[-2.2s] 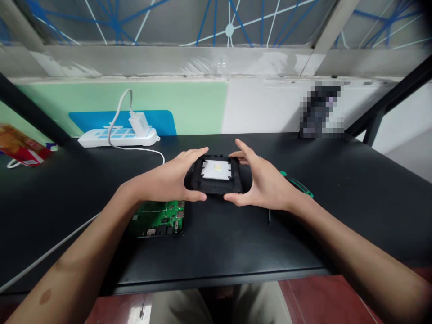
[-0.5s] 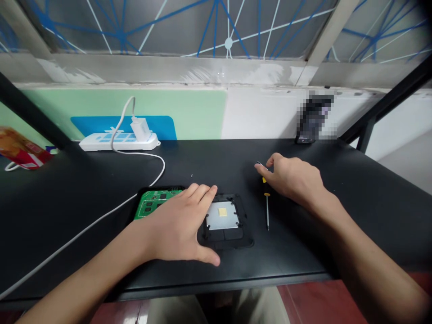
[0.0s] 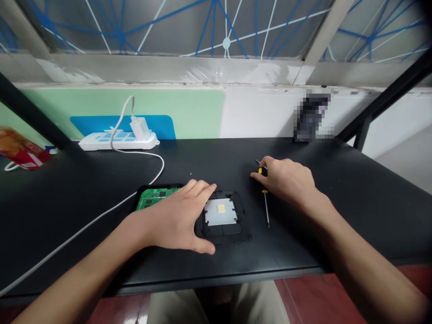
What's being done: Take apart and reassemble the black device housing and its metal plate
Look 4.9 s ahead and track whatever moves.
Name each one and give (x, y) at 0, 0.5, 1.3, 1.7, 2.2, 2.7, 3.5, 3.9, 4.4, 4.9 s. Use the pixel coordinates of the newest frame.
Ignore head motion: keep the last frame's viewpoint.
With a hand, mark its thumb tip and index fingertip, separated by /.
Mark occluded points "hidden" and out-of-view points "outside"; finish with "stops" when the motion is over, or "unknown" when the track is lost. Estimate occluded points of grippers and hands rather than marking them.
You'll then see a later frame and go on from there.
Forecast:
black and yellow screwdriver: (264, 188) (262, 156) hidden hidden hidden hidden hidden hidden hidden hidden
right hand: (253, 172)/(264, 169) (272, 138)/(280, 120) (253, 162)/(267, 135) (250, 163)/(264, 135) (245, 162)/(260, 137) (244, 158)/(253, 139) (234, 171)/(250, 141) (252, 163)/(262, 134) (253, 159)/(248, 133) (263, 151)/(252, 134)

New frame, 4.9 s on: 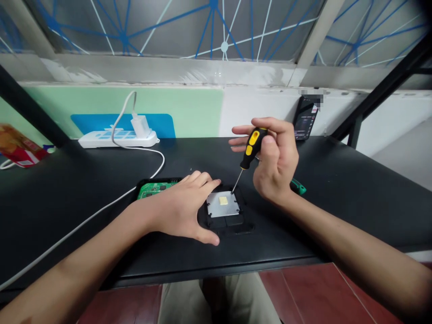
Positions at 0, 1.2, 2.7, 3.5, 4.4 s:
right hand: (263, 137)/(252, 121) (243, 149)/(255, 122) (262, 144)/(257, 122) (250, 144)/(259, 121) (271, 141)/(261, 117)

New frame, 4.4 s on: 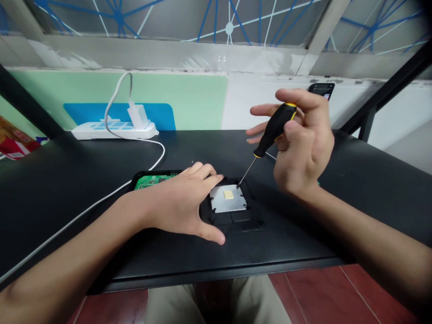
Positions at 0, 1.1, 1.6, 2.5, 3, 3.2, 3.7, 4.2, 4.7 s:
right hand: (291, 121)/(277, 93) (269, 122)/(283, 84) (267, 124)/(279, 88) (268, 125)/(279, 90) (269, 127)/(280, 90) (269, 130)/(280, 89) (276, 127)/(274, 89) (267, 127)/(271, 91) (277, 118)/(282, 83)

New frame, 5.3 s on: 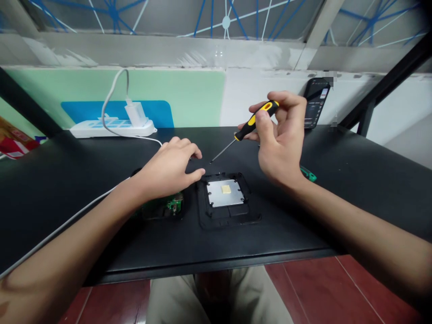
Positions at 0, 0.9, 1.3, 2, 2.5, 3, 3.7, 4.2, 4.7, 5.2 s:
black and yellow screwdriver: (244, 131) (244, 132) (254, 132) (260, 148) (261, 148) (260, 150) (261, 149) (267, 153) stops
left hand: (204, 170)/(200, 161) (206, 167)/(203, 166) (202, 167)/(200, 167) (218, 226)/(223, 182) (211, 234)/(227, 179) (210, 233)/(227, 180) (211, 235)/(226, 182) (211, 237)/(225, 186) (211, 235)/(226, 187) (212, 233)/(225, 186)
right hand: (258, 116)/(267, 100) (257, 118)/(267, 99) (263, 114)/(277, 88) (268, 122)/(270, 93) (268, 125)/(270, 93) (266, 128)/(267, 96) (263, 131)/(270, 97) (282, 124)/(280, 102) (292, 123)/(273, 106) (259, 140)/(276, 111)

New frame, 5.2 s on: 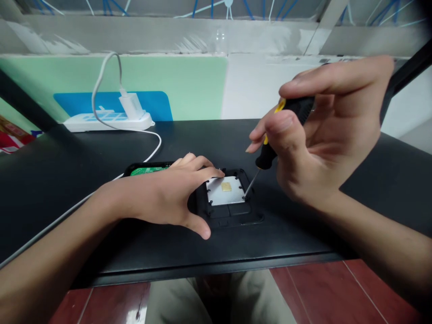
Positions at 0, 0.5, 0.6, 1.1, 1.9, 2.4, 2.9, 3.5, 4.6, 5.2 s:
right hand: (266, 130)/(289, 92) (310, 114)/(290, 83) (294, 124)/(296, 83) (277, 122)/(282, 82) (294, 105)/(285, 65) (258, 132)/(271, 89) (303, 118)/(294, 80) (314, 117)/(299, 81) unknown

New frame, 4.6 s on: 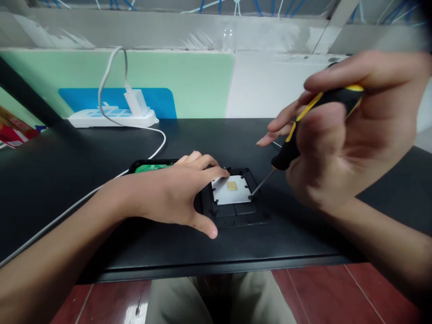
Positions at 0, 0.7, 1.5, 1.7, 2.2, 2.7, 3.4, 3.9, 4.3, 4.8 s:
black and yellow screwdriver: hidden (284, 142) (289, 140) (291, 141) (283, 143) (285, 120) (254, 130) stops
small black screw: hidden (250, 197) (248, 197) (250, 197) (250, 198) (239, 171) (214, 162) stops
left hand: (215, 234)/(230, 183) (215, 235)/(230, 183) (215, 232)/(230, 185) (215, 232)/(230, 184) (215, 231)/(229, 184) (216, 234)/(230, 184) (205, 168)/(212, 159) (201, 171)/(214, 169) (197, 171)/(216, 164) (197, 172)/(216, 167)

